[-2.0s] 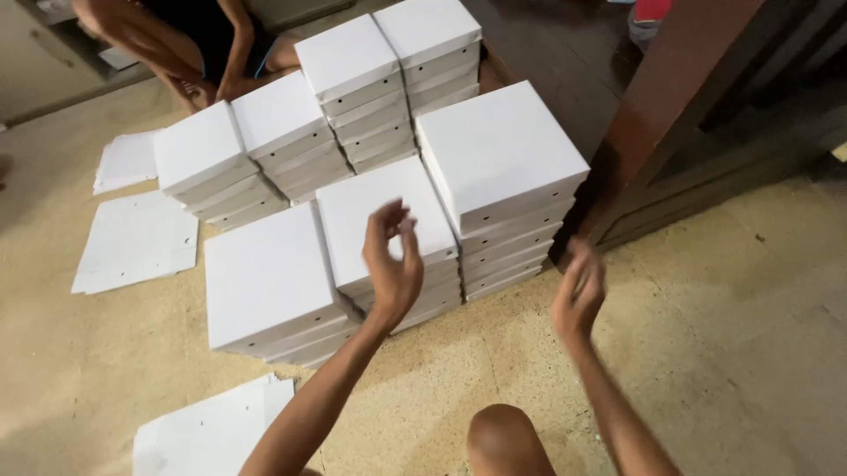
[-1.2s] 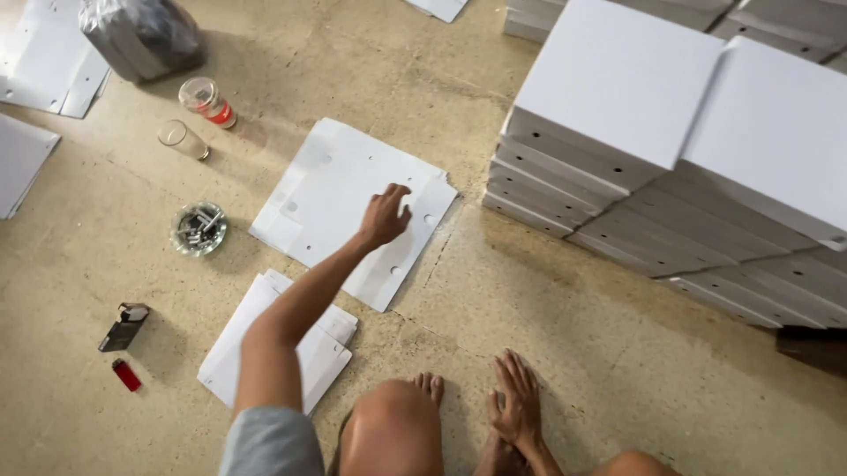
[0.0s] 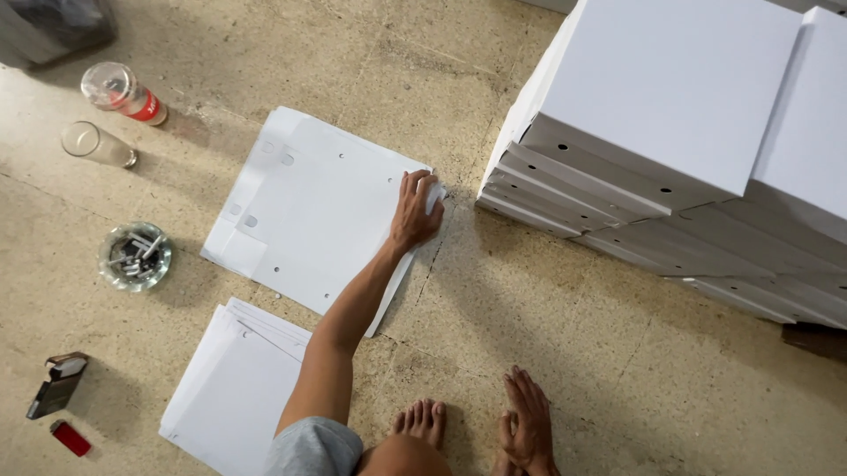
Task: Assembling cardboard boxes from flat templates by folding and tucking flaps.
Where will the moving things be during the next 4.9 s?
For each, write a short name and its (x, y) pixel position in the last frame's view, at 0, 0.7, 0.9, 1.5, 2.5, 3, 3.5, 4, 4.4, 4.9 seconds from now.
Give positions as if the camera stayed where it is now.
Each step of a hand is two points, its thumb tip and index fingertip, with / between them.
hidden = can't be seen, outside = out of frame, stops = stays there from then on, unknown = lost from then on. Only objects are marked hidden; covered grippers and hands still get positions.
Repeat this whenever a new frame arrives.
white and grey cardboard box template: (318, 217) (315, 222) (310, 231) (287, 251) (483, 375) (486, 367) (496, 385) (490, 391) (476, 371) (471, 363)
left hand: (436, 201)/(437, 180) (400, 176)/(401, 153) (374, 177)/(368, 147) (148, 225)/(182, 152) (528, 306)/(526, 289) (573, 297)/(575, 298) (582, 350)/(574, 333) (557, 360)/(560, 357) (570, 381)/(568, 369) (563, 372)/(560, 364)
right hand: (507, 416)/(506, 377) (506, 420)/(505, 382) (509, 423)/(506, 386) (501, 415)/(510, 382) (582, 374)/(568, 376) (602, 384)/(587, 392) (611, 383)/(604, 396) (599, 385)/(595, 402) (586, 375)/(581, 389) (577, 370)/(575, 386)

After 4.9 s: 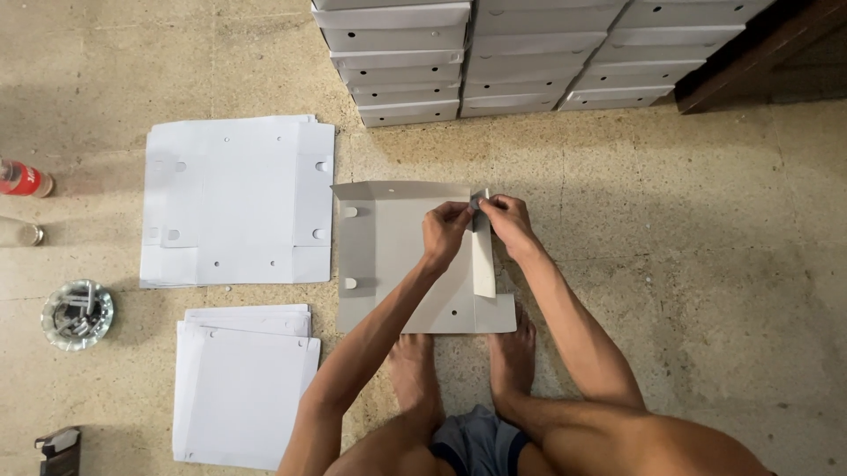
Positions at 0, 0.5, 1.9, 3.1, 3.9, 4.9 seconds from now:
white and grey cardboard box template: (413, 257) (412, 256) (407, 249) (413, 251) (410, 240) (412, 230)
left hand: (473, 211)/(470, 208) (473, 217)/(472, 212) (462, 203)/(466, 208) (484, 261)/(473, 266) (487, 239)/(478, 239) (475, 268)/(472, 270)
right hand: (479, 200)/(483, 214) (479, 207)/(484, 219) (476, 205)/(472, 211) (506, 305)/(503, 295) (476, 279)/(485, 271) (487, 259)/(492, 263)

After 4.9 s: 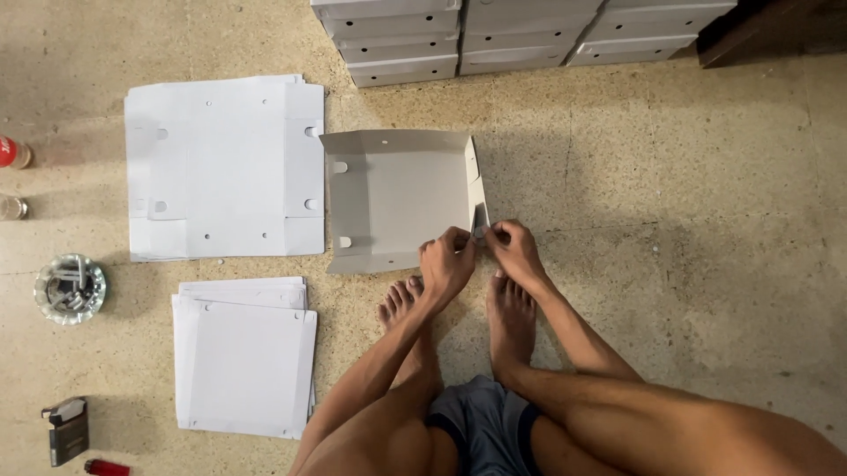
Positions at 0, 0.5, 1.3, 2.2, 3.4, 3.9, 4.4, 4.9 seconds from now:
white and grey cardboard box template: (404, 202) (406, 198) (409, 193) (453, 195) (460, 208) (457, 213) (462, 216) (464, 213)
left hand: (470, 242)/(467, 244) (472, 245)/(471, 243) (471, 248)/(476, 239) (463, 284)/(467, 284) (374, 183)/(372, 186) (404, 181)/(415, 182) (401, 171)/(397, 187) (412, 160)/(401, 143)
right hand: (484, 232)/(488, 236) (480, 227)/(483, 236) (474, 231)/(474, 240) (525, 193)/(544, 173) (403, 205)/(398, 173) (474, 132)/(493, 95) (471, 149)/(473, 157) (478, 138)/(496, 116)

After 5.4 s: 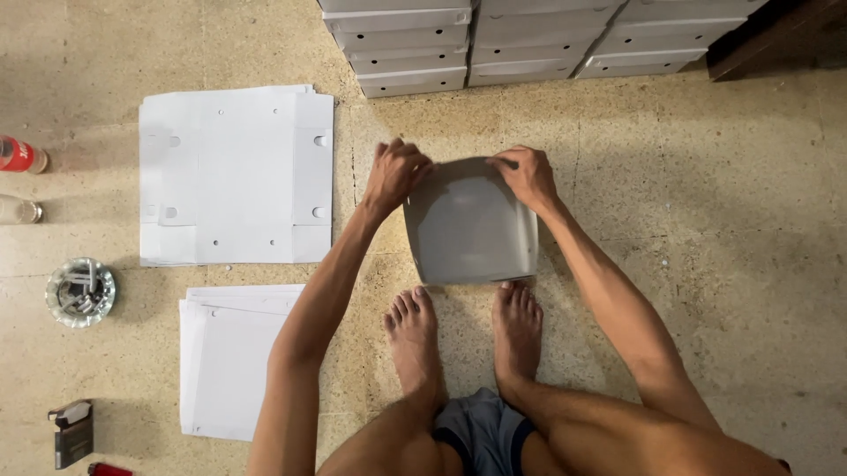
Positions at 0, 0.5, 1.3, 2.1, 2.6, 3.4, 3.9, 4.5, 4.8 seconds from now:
white and grey cardboard box template: (470, 222) (438, 178) (432, 210) (431, 207) (432, 215) (427, 213) (428, 217) (425, 227) (424, 229)
left hand: (432, 168)/(429, 167) (494, 238)/(495, 222) (474, 262)/(474, 261) (479, 272)/(480, 269) (487, 285)/(484, 271) (445, 193)/(446, 185) (473, 151)/(466, 175) (463, 185)/(463, 194) (466, 188)/(465, 193)
right hand: (490, 161)/(491, 165) (498, 209)/(501, 208) (486, 255)/(486, 264) (483, 256)/(488, 277) (487, 257)/(497, 278) (515, 216)/(505, 220) (508, 165)/(508, 165) (480, 183)/(480, 189) (477, 187)/(481, 196)

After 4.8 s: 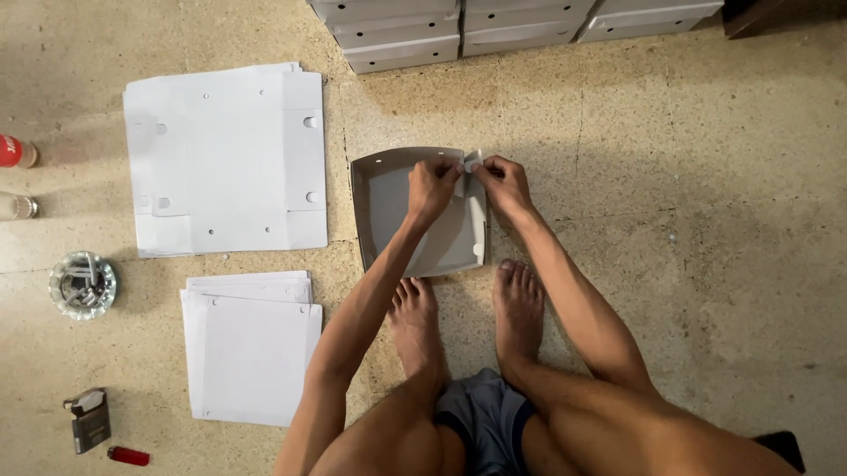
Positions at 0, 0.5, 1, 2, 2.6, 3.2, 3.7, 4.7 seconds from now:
white and grey cardboard box template: (418, 214) (416, 215) (426, 213) (455, 220) stops
left hand: (460, 170)/(459, 175) (467, 169)/(468, 166) (463, 180)/(467, 167) (396, 180)/(410, 168) stops
right hand: (471, 168)/(476, 178) (475, 169)/(470, 185) (474, 171)/(488, 145) (501, 168)/(480, 156) stops

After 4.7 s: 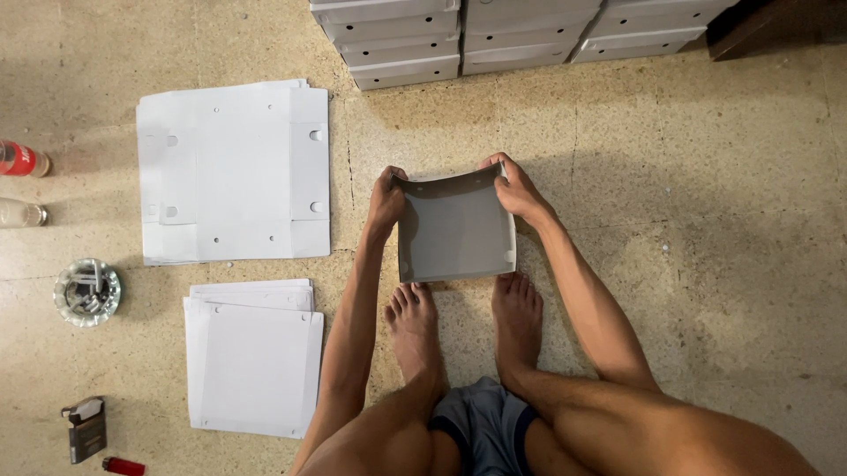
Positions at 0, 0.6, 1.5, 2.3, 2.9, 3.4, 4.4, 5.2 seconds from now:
white and grey cardboard box template: (455, 227) (455, 168) (446, 174) (446, 176) (414, 175) (412, 177) (442, 219) (366, 174)
left hand: (400, 194)/(412, 179) (417, 196)/(385, 176) (415, 239)/(404, 209) (414, 239)/(405, 210) (373, 234)/(353, 210) (383, 228)/(364, 197) (391, 261)/(392, 266) (314, 206)/(312, 205)
right hand: (499, 181)/(480, 170) (514, 173)/(521, 159) (495, 223)/(504, 195) (496, 223)/(502, 194) (475, 244)/(485, 219) (473, 213)/(473, 191) (496, 249)/(510, 255) (413, 186)/(435, 196)

